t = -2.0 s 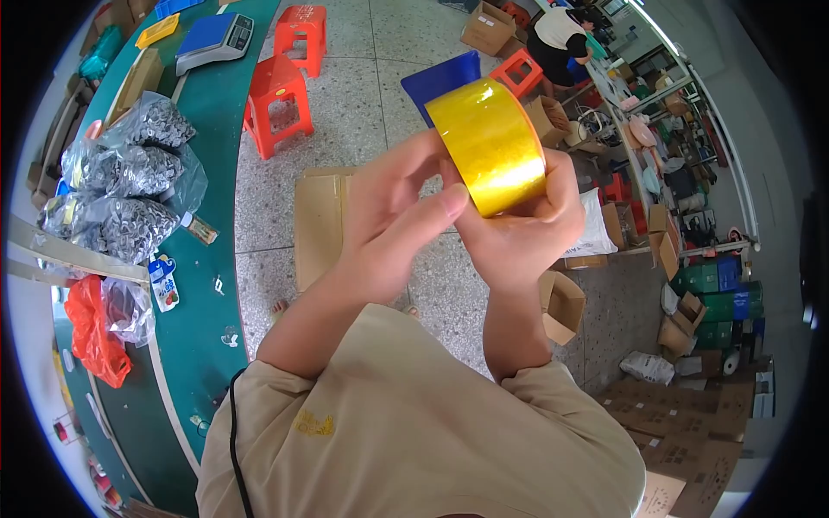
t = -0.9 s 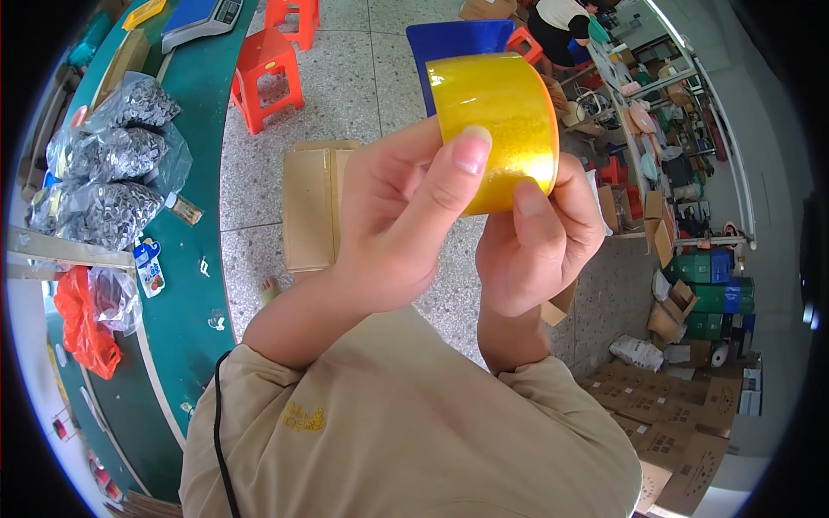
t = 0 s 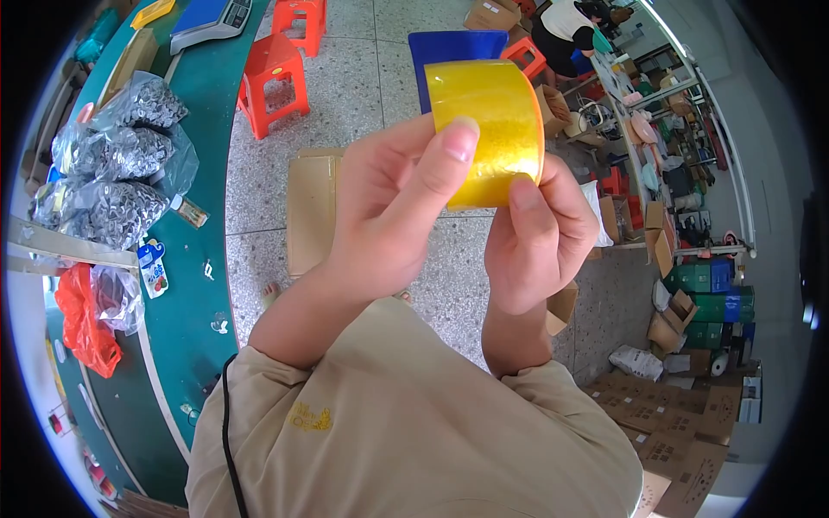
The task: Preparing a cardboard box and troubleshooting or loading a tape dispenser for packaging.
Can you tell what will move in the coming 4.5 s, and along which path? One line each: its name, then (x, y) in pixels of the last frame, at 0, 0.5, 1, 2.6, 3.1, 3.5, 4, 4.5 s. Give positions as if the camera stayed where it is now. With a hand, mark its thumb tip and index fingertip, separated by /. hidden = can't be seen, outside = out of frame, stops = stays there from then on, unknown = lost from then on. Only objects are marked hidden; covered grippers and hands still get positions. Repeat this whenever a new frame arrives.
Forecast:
tape dispenser with yellow tape roll: (479, 123) (474, 121) (457, 118) (435, 125) (421, 123) (413, 126) (417, 146) (425, 141)
left hand: (455, 126)/(506, 130) (473, 176)/(504, 150) (451, 159)/(486, 136) (424, 171)/(466, 134) (428, 189)/(448, 150) (396, 152)/(438, 134) (449, 216)/(457, 129) (465, 218)/(456, 146)
right hand: (523, 187)/(496, 153) (539, 190)/(500, 156) (515, 191)/(481, 150) (507, 204)/(463, 157) (503, 212)/(460, 152) (475, 207)/(444, 154) (443, 222)/(447, 162) (437, 224)/(463, 169)

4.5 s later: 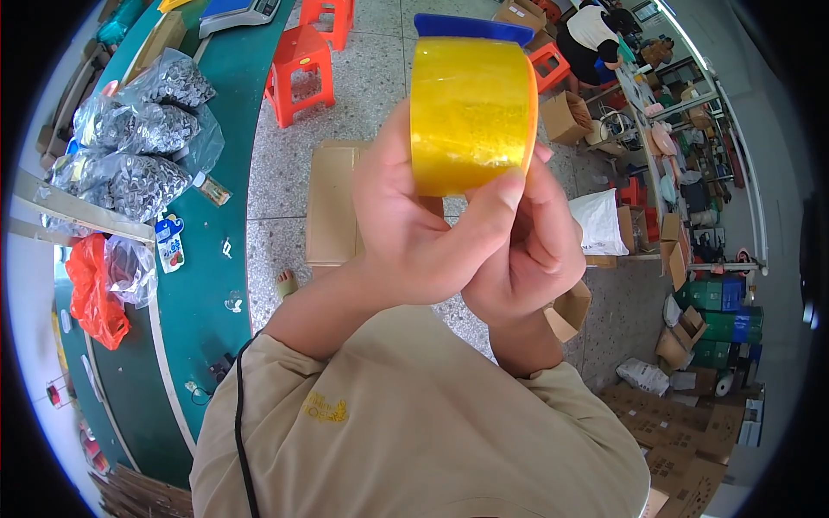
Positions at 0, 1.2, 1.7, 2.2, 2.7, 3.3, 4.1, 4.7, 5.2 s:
tape dispenser with yellow tape roll: (471, 109) (483, 119) (477, 113) (478, 117) (488, 105) (386, 166) (246, 210) (279, 191) (483, 102)
black cabled device with phone: (222, 368) (222, 368) (222, 368) (222, 368) (222, 368) (222, 368) (223, 400) (224, 396) (258, 290)
left hand: (506, 180)/(501, 112) (484, 176)/(506, 129) (473, 181)/(486, 124) (472, 170)/(490, 128) (470, 143)/(495, 106) (400, 240)/(368, 197) (239, 363)/(209, 386) (237, 384)/(210, 404) (245, 283)/(243, 270)
right hand: (476, 189)/(504, 138) (483, 203)/(506, 149) (480, 204)/(501, 144) (469, 196)/(499, 149) (492, 178)/(501, 130) (449, 157)/(429, 146) (257, 173)/(248, 173) (311, 152)/(297, 154) (518, 114)/(505, 97)

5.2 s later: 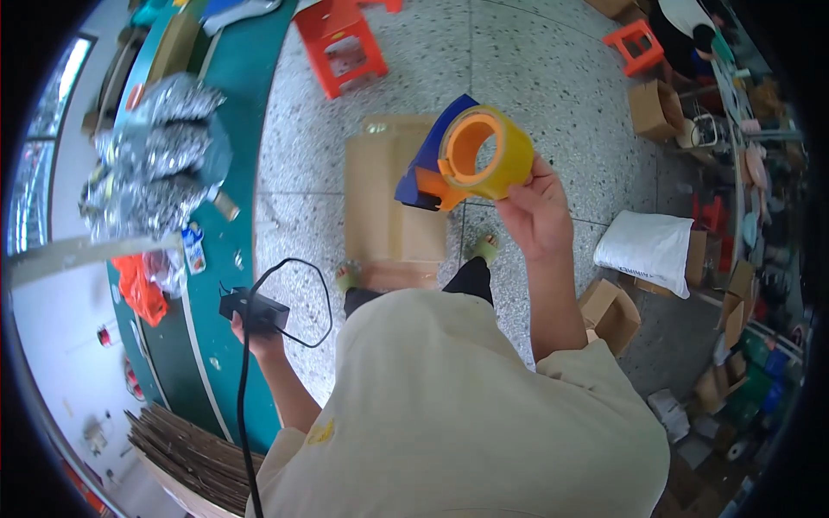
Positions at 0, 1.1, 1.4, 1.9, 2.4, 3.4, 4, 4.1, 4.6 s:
tape dispenser with yellow tape roll: (471, 154) outside outside outside hidden hidden hidden hidden hidden
black cabled device with phone: (255, 311) outside outside hidden hidden hidden hidden hidden hidden
left hand: (236, 314)/(240, 295) outside outside unknown
right hand: (526, 179)/(515, 143) outside outside outside unknown

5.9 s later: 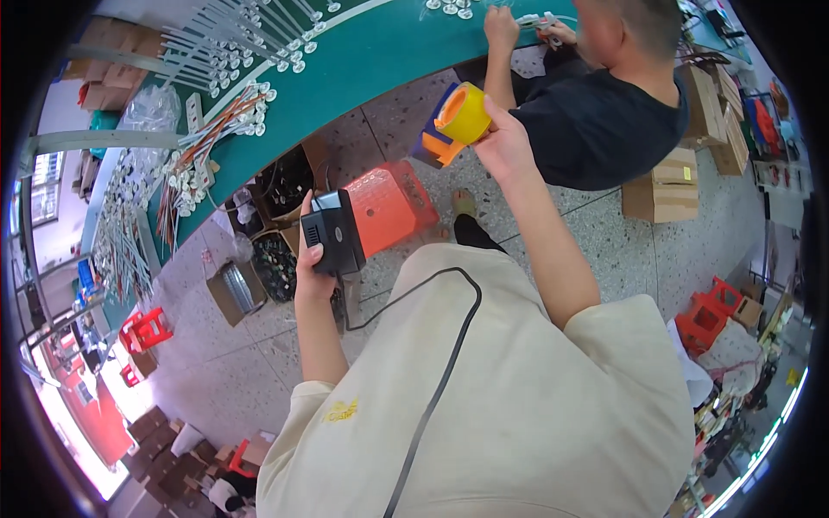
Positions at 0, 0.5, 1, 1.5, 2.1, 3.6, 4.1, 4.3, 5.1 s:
tape dispenser with yellow tape roll: (453, 122) (458, 88) (449, 86) (454, 83) (481, 73) (470, 71) (495, 60) (500, 47) (538, 34)
black cabled device with phone: (333, 233) (355, 182) (350, 185) (348, 191) (373, 168) (368, 117) (377, 94) (375, 96) (390, 272)
left hand: (319, 248)/(314, 193) (333, 189)/(328, 149) (331, 189)/(328, 151) (325, 198)/(329, 162) (353, 168)/(352, 137) (341, 106)/(360, 100) (349, 83)/(368, 76) (346, 86)/(366, 79) (355, 275)/(373, 248)
right hand: (487, 101)/(475, 96) (493, 55)/(469, 57) (493, 46)/(463, 49) (479, 65)/(462, 61) (481, 105)/(479, 80) (481, 83)/(476, 62) (519, 52)/(506, 47) (526, 54)/(522, 47) (464, 265)/(465, 260)

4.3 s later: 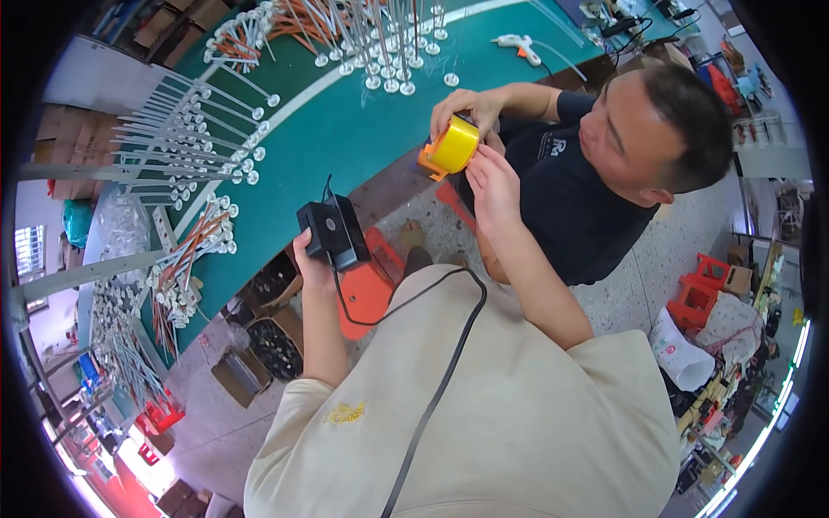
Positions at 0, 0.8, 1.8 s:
tape dispenser with yellow tape roll: (449, 146) (488, 122) (488, 122)
black cabled device with phone: (334, 233) (384, 388) (339, 374)
left hand: (304, 232)/(321, 212) (357, 401)/(366, 372) (313, 383)/(327, 360)
right hand: (478, 158)/(473, 145) (449, 341)/(449, 334) (488, 375)/(490, 383)

